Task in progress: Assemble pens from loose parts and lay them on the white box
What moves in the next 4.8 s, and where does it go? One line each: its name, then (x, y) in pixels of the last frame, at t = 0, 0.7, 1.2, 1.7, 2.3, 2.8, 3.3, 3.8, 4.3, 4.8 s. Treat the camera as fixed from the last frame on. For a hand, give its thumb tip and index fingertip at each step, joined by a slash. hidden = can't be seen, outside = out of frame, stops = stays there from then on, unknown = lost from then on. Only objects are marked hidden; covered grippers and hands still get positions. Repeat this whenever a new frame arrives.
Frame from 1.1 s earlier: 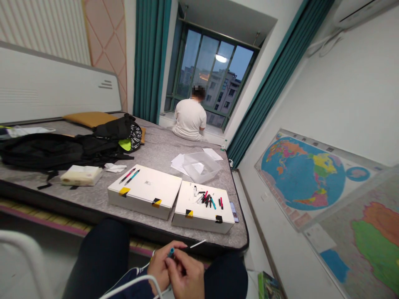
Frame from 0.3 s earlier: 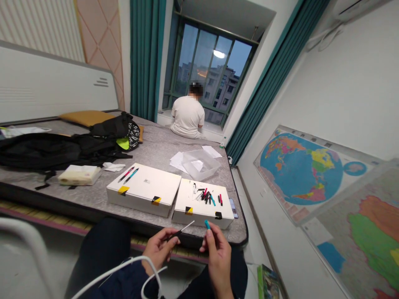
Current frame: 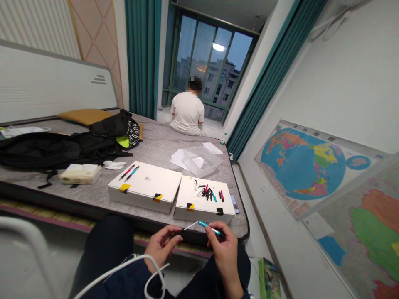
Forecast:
teal pen barrel: (210, 228) (205, 236) (198, 238) (198, 242) (207, 234) (189, 234) (177, 235) (179, 243) (180, 238) (179, 229)
black pen grip with white refill: (183, 230) (181, 236) (181, 240) (181, 249) (185, 244) (173, 228) (171, 229) (171, 230) (174, 226) (173, 220)
left hand: (181, 236)/(180, 231) (181, 239)/(182, 234) (184, 244)/(185, 238) (190, 253)/(195, 248) (185, 246)/(187, 257) (176, 233)/(182, 232) (179, 238)/(182, 235) (179, 241)/(182, 238) (180, 235)/(183, 234) (179, 228)/(181, 227)
right hand: (207, 228)/(208, 228) (204, 235)/(206, 237) (199, 233)/(201, 237) (193, 239)/(196, 242) (210, 229)/(209, 233) (192, 239)/(193, 238) (179, 246)/(184, 242) (200, 204)/(200, 202) (201, 199)/(201, 196) (203, 198)/(201, 198)

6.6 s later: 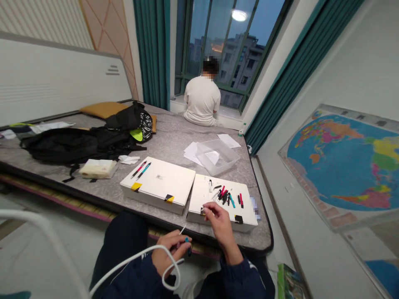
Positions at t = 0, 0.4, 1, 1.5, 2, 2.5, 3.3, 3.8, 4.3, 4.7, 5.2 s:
teal pen barrel: (188, 243) (189, 252) (190, 266) (192, 280) (200, 279) (199, 280) (196, 263) hidden hidden hidden (202, 272)
black pen grip with white refill: (181, 232) (184, 240) (184, 257) (188, 261) (196, 260) (196, 260) (191, 247) (192, 245) (192, 243) (191, 239) (204, 250)
left hand: (189, 243)/(192, 242) (189, 253)/(192, 256) (187, 275)/(192, 272) (192, 281)/(197, 277) (201, 279)/(204, 278) (200, 279)/(204, 275) (197, 264)/(200, 262) unknown
right hand: (205, 208)/(202, 206) (188, 249)/(183, 251) (187, 275)/(181, 274) (203, 262)/(199, 263) (207, 256)/(204, 258) (210, 201)/(209, 197) (207, 193)/(204, 195) (201, 251)/(198, 254) (202, 259)/(196, 256) (202, 252)/(197, 243) (203, 252)/(198, 256)

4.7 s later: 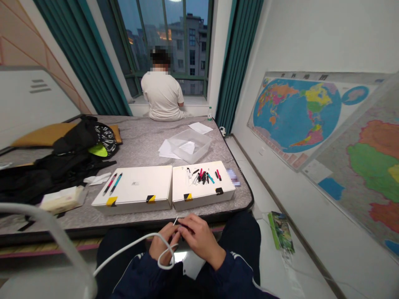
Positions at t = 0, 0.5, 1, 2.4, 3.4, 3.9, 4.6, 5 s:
teal pen barrel: hidden (186, 242) (181, 240) (164, 178) (163, 178) (170, 184) stops
black pen grip with white refill: (175, 223) (183, 225) (181, 223) (175, 184) stops
left hand: (180, 230)/(183, 232) (186, 240)/(190, 244) (183, 240)/(185, 249) (165, 178)/(168, 178) (163, 181)/(168, 179) (169, 183)/(173, 182) stops
right hand: (182, 228)/(177, 222) (181, 226)/(179, 232) (179, 228)/(177, 229) (176, 178)/(178, 179) (171, 185)/(169, 184) (175, 185)/(173, 184) (173, 181)/(175, 183) (172, 182)/(174, 183)

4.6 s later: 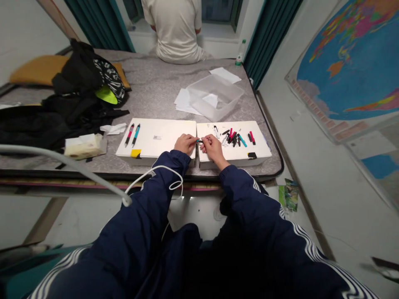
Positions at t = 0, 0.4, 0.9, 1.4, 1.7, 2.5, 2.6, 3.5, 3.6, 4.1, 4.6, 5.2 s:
teal pen barrel: (197, 142) (196, 139) (195, 138) (195, 140) (193, 138) (195, 140) (195, 140) (195, 140) (195, 140) (198, 131) (188, 132) (179, 124)
black pen grip with white refill: (203, 142) (202, 140) (203, 138) (202, 141) (201, 138) (202, 141) (201, 140) (202, 141) (201, 140) (208, 135) hidden hidden
left hand: (197, 142)/(199, 139) (195, 140)/(198, 138) (194, 139)/(196, 138) (194, 140)/(197, 139) (193, 139)/(195, 137) (194, 140)/(197, 138) (194, 140)/(197, 138) (193, 140)/(196, 136) (193, 140)/(196, 136) (188, 135)/(186, 129) (193, 134)/(193, 136) (181, 128)/(185, 130)
right hand: (202, 138)/(203, 141) (202, 139)/(202, 140) (203, 139)/(206, 137) (205, 136)/(206, 144) (203, 139)/(205, 136) (202, 138)/(204, 142) (203, 137)/(205, 144) (200, 140)/(202, 144) (201, 138)/(203, 145) (210, 133)/(208, 139) (199, 144)/(199, 141) (203, 139)/(203, 140)

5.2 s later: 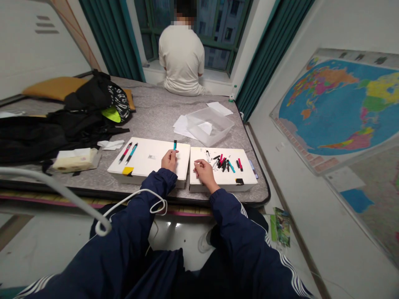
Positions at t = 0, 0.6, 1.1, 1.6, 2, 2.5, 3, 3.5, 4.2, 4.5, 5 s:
teal pen barrel: (175, 147) (177, 149) (180, 150) (181, 150) (181, 150) (183, 151) (183, 151) (183, 151) (183, 151) (184, 151) (193, 161)
left hand: (175, 151)/(179, 153) (176, 153)/(181, 155) (179, 155)/(183, 156) (180, 155)/(183, 156) (180, 155)/(184, 156) (181, 156)/(184, 157) (181, 156)/(184, 157) (181, 156)/(184, 157) (182, 156)/(184, 157) (182, 156)/(184, 157) (190, 164)/(192, 161)
right hand: (195, 163)/(194, 163) (236, 166)/(235, 164) (240, 170)/(237, 168) (242, 166)/(239, 165) (235, 165)/(231, 164) (223, 174)/(220, 162) (229, 169)/(226, 164) (224, 165)/(223, 165) (223, 166)/(223, 165) (223, 165)/(224, 165) (201, 161)/(203, 160)

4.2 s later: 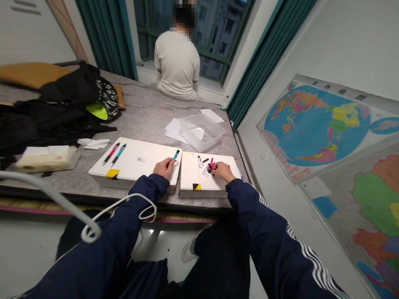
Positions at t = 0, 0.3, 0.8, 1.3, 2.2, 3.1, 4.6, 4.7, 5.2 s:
teal pen barrel: (176, 155) (176, 155) (185, 166) (186, 167) (186, 168) (185, 168) (151, 156) (142, 153) (130, 150)
left hand: (174, 161)/(176, 161) (174, 161)/(176, 162) (182, 168)/(183, 166) (182, 170)/(184, 167) (182, 169)/(183, 166) (181, 169)/(183, 166) (151, 159)/(148, 158) (141, 155)/(138, 155) (129, 152)/(123, 154)
right hand: (214, 172)/(214, 171) (214, 171)/(214, 171) (194, 167)/(196, 166) (195, 168)/(196, 167) (195, 168)/(193, 171) (194, 167)/(191, 174) stops

